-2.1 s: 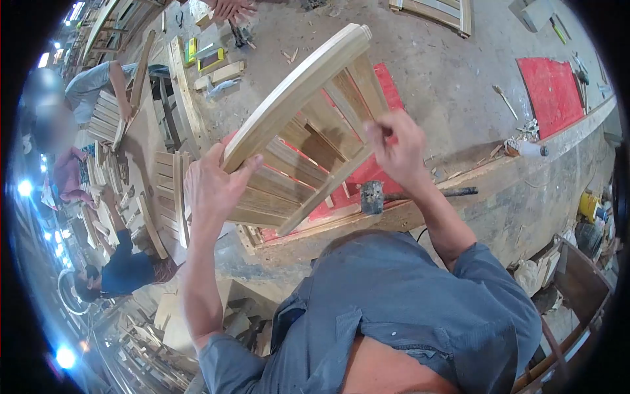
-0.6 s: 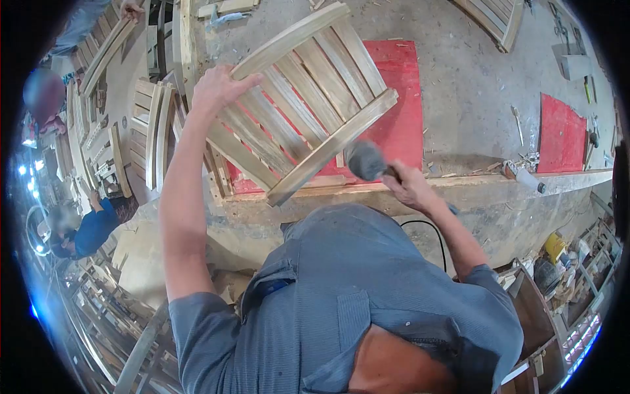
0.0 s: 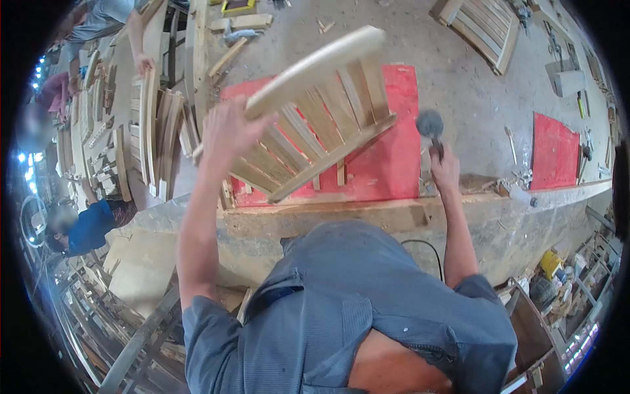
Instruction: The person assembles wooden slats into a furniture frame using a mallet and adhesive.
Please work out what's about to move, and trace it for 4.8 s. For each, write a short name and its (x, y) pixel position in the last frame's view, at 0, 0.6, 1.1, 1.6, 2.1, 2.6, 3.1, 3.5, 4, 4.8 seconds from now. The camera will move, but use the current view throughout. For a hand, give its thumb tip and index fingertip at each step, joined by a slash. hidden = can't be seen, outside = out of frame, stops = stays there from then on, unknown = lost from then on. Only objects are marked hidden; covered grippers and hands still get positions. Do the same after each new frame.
assembled slatted wooden panel: (305, 123) (430, 16) (467, 8) stops
black rubber mallet: (431, 130) (401, 189) stops
bunch of thin wooden spacer strips: (317, 180) (317, 180) (317, 180) (317, 180) (317, 180) (206, 171) (264, 157) (292, 151) (288, 155) (136, 166)
row of wooden slats in one rail: (141, 128) (141, 128) (141, 128) (141, 128) (141, 129) (142, 125) (145, 142) (154, 135) (148, 139) (150, 144)
curved wooden rail: hidden hidden (151, 127) (151, 127) (152, 119) (141, 122) (153, 132) (163, 135) (160, 137) (159, 142)
left hand: (273, 118)/(253, 108) (274, 11)/outside (227, 65)/(226, 67) (175, 137)/(164, 135) (157, 151)/(139, 149) (147, 164)/(137, 157) (146, 174)/(133, 171) (143, 174)/(148, 179) (132, 182)/(135, 176) (132, 188)/(140, 181)
right hand: (431, 148)/(436, 145) (479, 114)/(478, 106) (421, 41)/(418, 42) (243, 76)/(250, 61) (289, 137)/(309, 134) (243, 180)/(258, 147) (301, 162)/(307, 153) (323, 161)/(332, 151) (317, 158)/(325, 153) (178, 126)/(181, 125)

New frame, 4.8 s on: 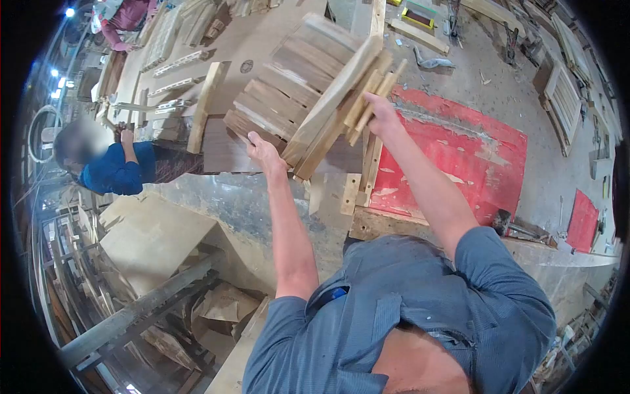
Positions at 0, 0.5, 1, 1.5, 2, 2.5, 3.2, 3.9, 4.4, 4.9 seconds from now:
bunch of thin wooden spacer strips: (374, 101) (465, 234) (514, 206) (455, 166) (424, 145) (412, 143) (446, 150) (462, 156) (440, 147) (451, 150)
row of wooden slats in one rail: (292, 94) (440, 169) (434, 181) stops
curved wooden rail: (335, 97) (442, 199) (443, 195) (445, 165) (446, 135) (444, 107) stops
left hand: (252, 132)/(258, 131) (403, 145)/(399, 151) (441, 198)/(444, 183) (463, 170)/(458, 171) (409, 163)/(401, 168) (414, 129)/(411, 125) (427, 134)/(430, 128) (443, 145)/(449, 136) (389, 122)/(377, 106) (434, 146)/(431, 140)
right hand: (367, 93)/(361, 94) (476, 223)/(470, 221) (525, 198)/(523, 193) (466, 160)/(465, 157) (430, 153)/(434, 152) (421, 157)/(426, 155) (438, 153)/(441, 156) (453, 157)/(457, 165) (451, 158)/(455, 160) (455, 164)/(462, 166)

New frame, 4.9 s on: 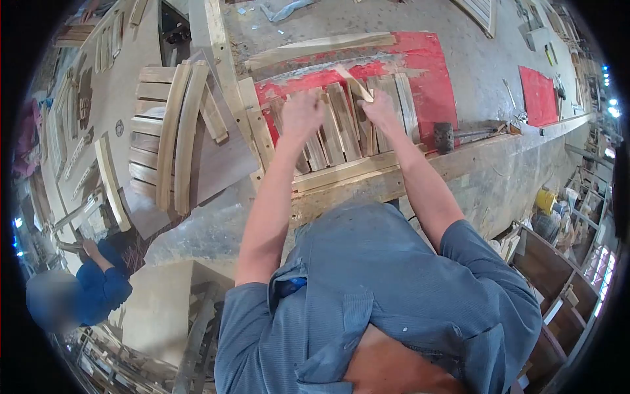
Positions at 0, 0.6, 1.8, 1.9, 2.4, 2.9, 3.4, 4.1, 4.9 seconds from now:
bunch of thin wooden spacer strips: (355, 85) (361, 77) (403, 72) (406, 72) (406, 74) hidden hidden hidden hidden
curved wooden rail: (320, 46) (320, 46) (320, 46) (320, 46) (320, 46) (320, 46) (330, 61) (324, 69) (315, 77)
left hand: (318, 100)/(313, 95) (353, 91)/(355, 79) (379, 83)/(380, 75) (374, 90)/(374, 79) (376, 90)/(374, 79) (362, 77)/(352, 60) (341, 55)/(320, 52) (347, 65)/(330, 55) (345, 71)/(328, 60)
right hand: (358, 103)/(368, 100) (366, 94)/(374, 91) (397, 82)/(399, 81) (393, 83)/(392, 80) (395, 85)/(400, 80) (393, 95)/(401, 94) (408, 93)/(412, 90) (448, 100)/(448, 98) (363, 74)/(359, 53)

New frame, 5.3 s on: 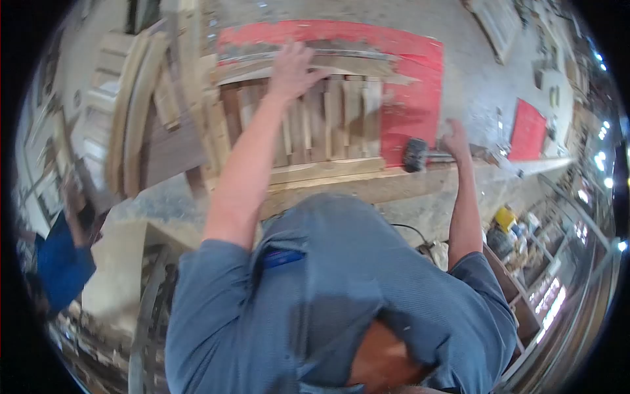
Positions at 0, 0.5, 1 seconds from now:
black rubber mallet: (425, 156) (427, 132) (369, 38)
left hand: (330, 73)/(312, 53) (312, 83)/(304, 52) (318, 82)/(306, 54)
right hand: (439, 134)/(441, 118) (443, 140)/(443, 132) (402, 50)/(394, 38)

